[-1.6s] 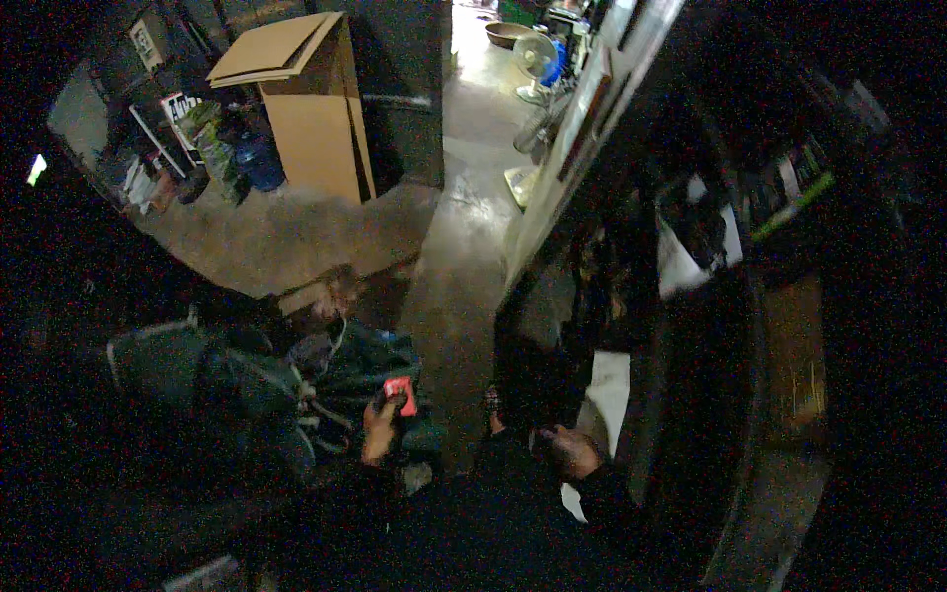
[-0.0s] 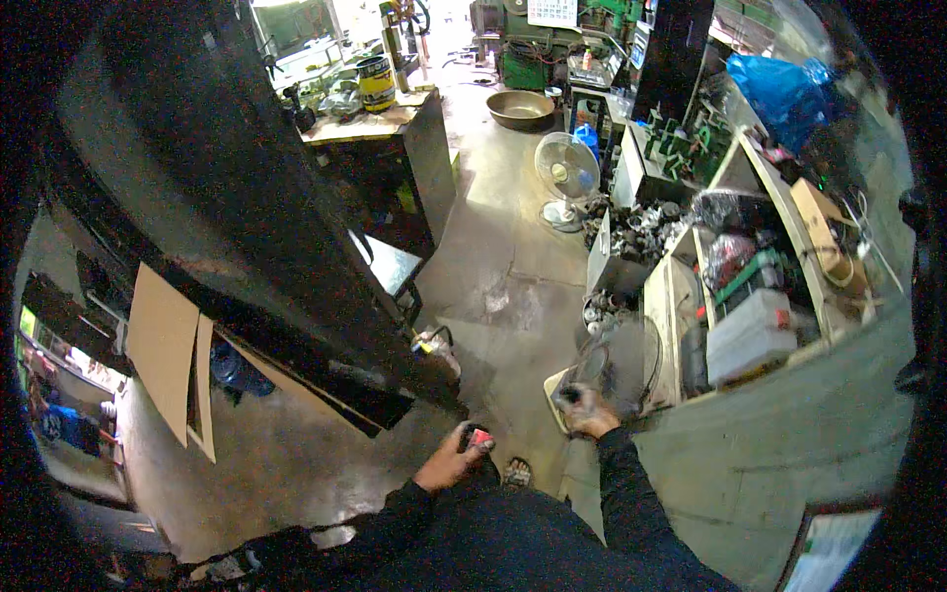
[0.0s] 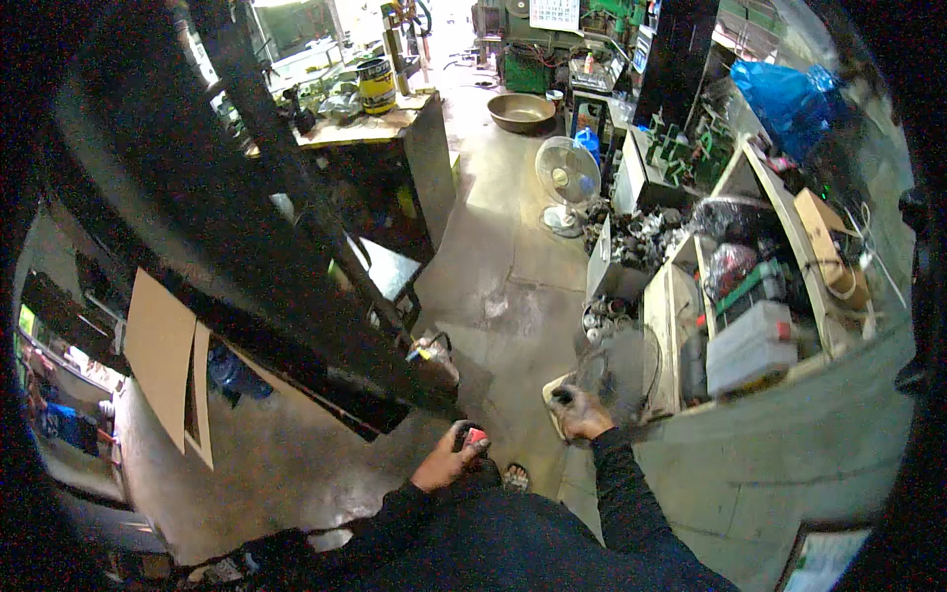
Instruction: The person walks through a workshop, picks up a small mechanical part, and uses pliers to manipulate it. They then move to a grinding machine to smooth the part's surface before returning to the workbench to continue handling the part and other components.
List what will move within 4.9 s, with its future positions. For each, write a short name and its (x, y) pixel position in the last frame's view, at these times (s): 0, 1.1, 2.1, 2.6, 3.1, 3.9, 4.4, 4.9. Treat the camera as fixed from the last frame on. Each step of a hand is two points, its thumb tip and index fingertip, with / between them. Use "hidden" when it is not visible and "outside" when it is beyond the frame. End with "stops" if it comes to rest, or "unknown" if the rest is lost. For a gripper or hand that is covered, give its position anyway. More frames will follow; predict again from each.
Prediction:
small red cardboard box: (473, 438) (451, 268) (470, 80) (456, 65) (453, 47) (446, 26) (436, 30) (403, 27)
left hand: (486, 443)/(475, 432) (450, 257)/(445, 262) (472, 76)/(471, 80) (456, 62)/(456, 65) (453, 45)/(453, 48) (448, 24)/(447, 27) (438, 28)/(438, 30) (405, 25)/(404, 27)
right hand: (548, 410)/(557, 395) (534, 242)/(536, 240) (531, 126)/(535, 129) (543, 134)/(544, 138) (513, 105)/(518, 110) (495, 65)/(497, 67) (487, 63)/(487, 64) (445, 45)/(448, 46)

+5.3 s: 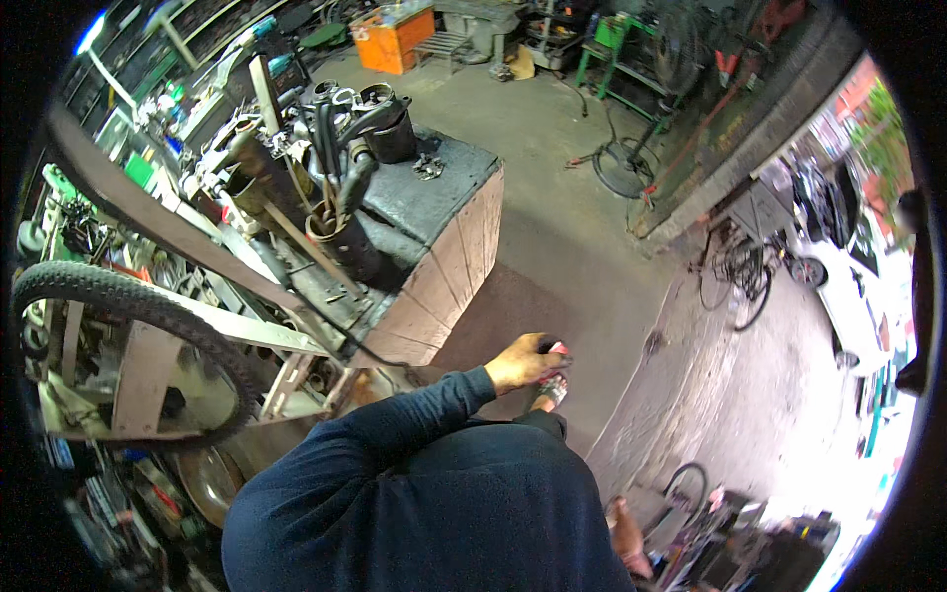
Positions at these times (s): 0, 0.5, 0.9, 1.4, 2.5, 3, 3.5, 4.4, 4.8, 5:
small red cardboard box: (558, 352) (592, 178) (549, 81) (487, 49) (361, 45) (376, 37) (367, 64) (319, 48) (348, 45) (425, 98)
bunch of carbon brushes with copper leads: hidden hidden hidden hidden hidden hidden hidden hidden (336, 88) (359, 86)
left hand: (566, 357)/(564, 360) (597, 185)/(593, 193) (563, 84)/(555, 95) (493, 43)/(494, 62) (367, 47)/(353, 56) (373, 46)/(378, 55) (368, 63)/(369, 77) (324, 59)/(320, 65) (365, 51)/(363, 66) (439, 102)/(448, 113)
right hand: (616, 487)/(609, 493) (680, 286)/(678, 292) (645, 197)/(646, 203) (571, 76)/(569, 77) (358, 52)/(361, 57) (369, 44)/(365, 53) (376, 67)/(364, 71) (309, 100)/(319, 95) (316, 97)/(329, 102) (347, 94)/(354, 101)

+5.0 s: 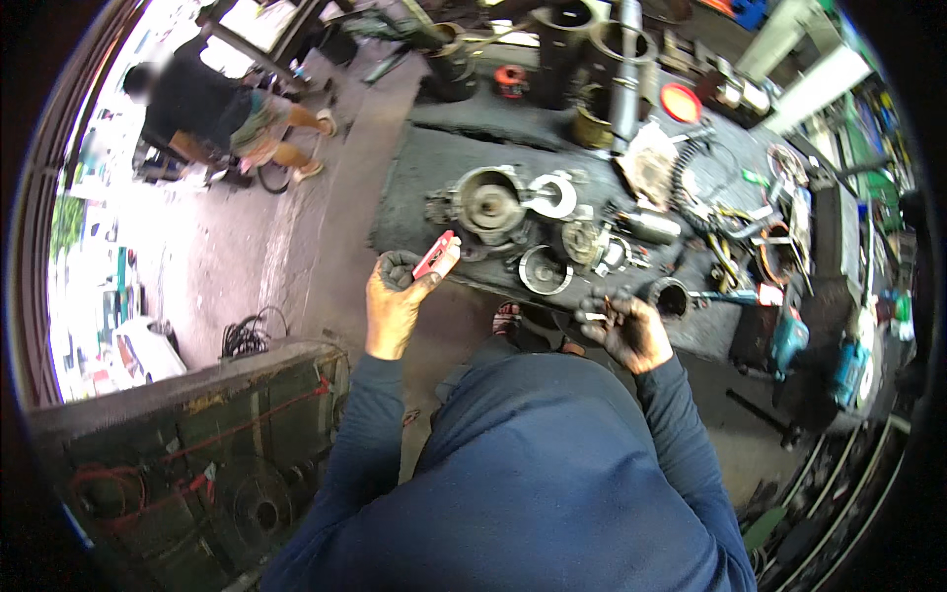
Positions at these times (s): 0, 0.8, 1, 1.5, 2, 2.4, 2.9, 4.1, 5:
small red cardboard box: (436, 256) (409, 157) stops
round metal brush holder: (441, 207) (441, 207) (441, 207) (441, 207) (452, 201) (418, 195) (376, 189) (391, 235) (386, 242)
bunch of carbon brushes with copper leads: (596, 315) (466, 296) (414, 248) (449, 227) stops
left hand: (436, 278)/(416, 259) (416, 239)/(389, 215) (411, 316)/(396, 295) (405, 277)/(389, 256) (446, 205)/(454, 179) (464, 205)/(469, 187) (381, 175)/(393, 179) (399, 214)/(415, 227) (404, 226)/(410, 238)
right hand: (614, 302)/(597, 294) (478, 302)/(471, 292) (426, 261)/(421, 245) (459, 277)/(446, 257) (489, 308)/(497, 284) (482, 285)/(491, 281) (489, 270)/(502, 268) (410, 245)/(417, 243) (403, 252)/(411, 231)

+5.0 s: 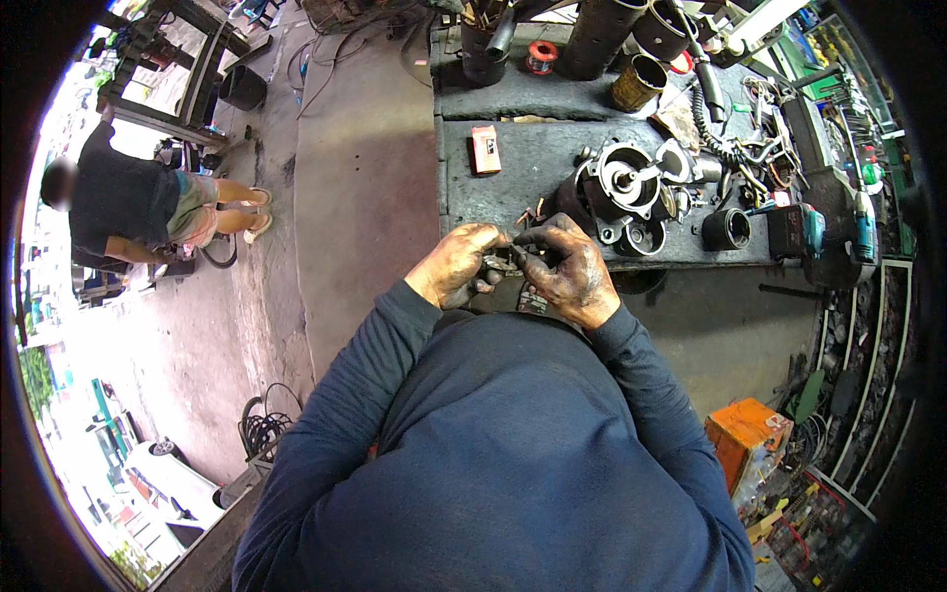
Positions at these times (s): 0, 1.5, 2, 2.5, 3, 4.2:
round metal brush holder: (500, 258) (482, 236) (479, 234) (485, 246) stops
left hand: (499, 234)/(509, 246) (468, 213)/(474, 221) (467, 218)/(487, 219) (474, 212)/(490, 220) (475, 223)/(494, 231) (485, 214)/(497, 225)
right hand: (526, 262)/(523, 237) (548, 248)/(555, 231) (554, 251)/(556, 236) (518, 259)/(513, 247) (513, 261)/(520, 255) (518, 259)/(518, 239)

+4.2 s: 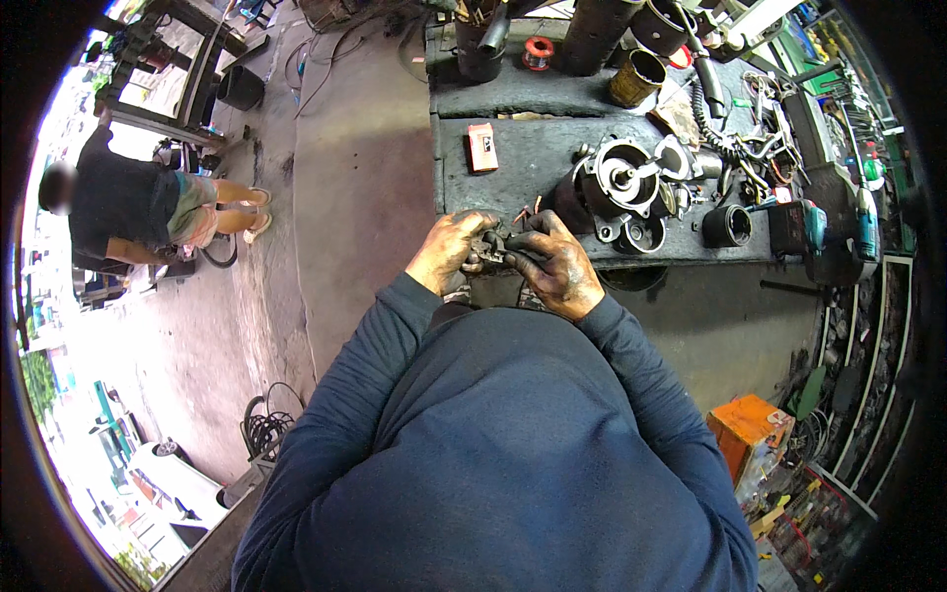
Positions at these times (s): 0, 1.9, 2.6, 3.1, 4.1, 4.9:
left hand: (483, 214)/(495, 225) (488, 234)/(503, 233) (504, 217)/(496, 213) (476, 210)/(494, 211) (497, 234)/(513, 242) (494, 221)/(503, 232)
right hand: (516, 259)/(516, 239) (519, 268)/(525, 257) (519, 263)/(520, 253) (523, 267)/(528, 256) (523, 277)/(533, 265) (527, 264)/(535, 252)

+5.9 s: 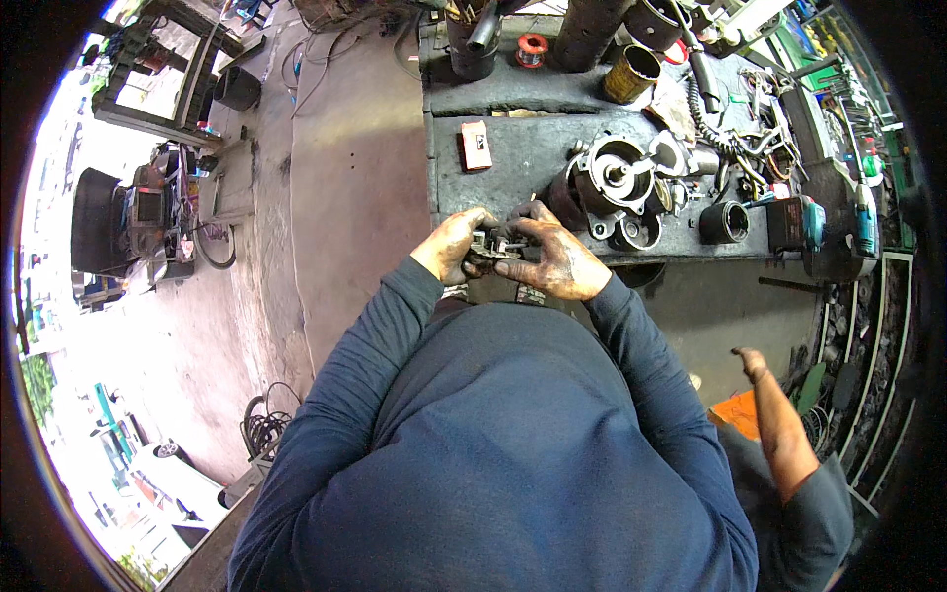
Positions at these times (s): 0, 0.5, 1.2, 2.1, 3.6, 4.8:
round metal brush holder: (491, 247) (492, 251) (499, 248) (460, 212) (475, 225) (481, 242)
single small carbon brush: hidden hidden hidden (485, 259) (510, 245) (498, 246)
left hand: (488, 214)/(501, 224) (489, 223)/(496, 232) (496, 223)/(508, 234) (440, 186)/(469, 192) (452, 201)/(492, 217) (467, 207)/(494, 220)
right hand: (504, 273)/(512, 229) (502, 264)/(502, 239) (514, 265)/(509, 250) (501, 267)/(501, 253) (521, 255)/(518, 248) (512, 256)/(516, 247)

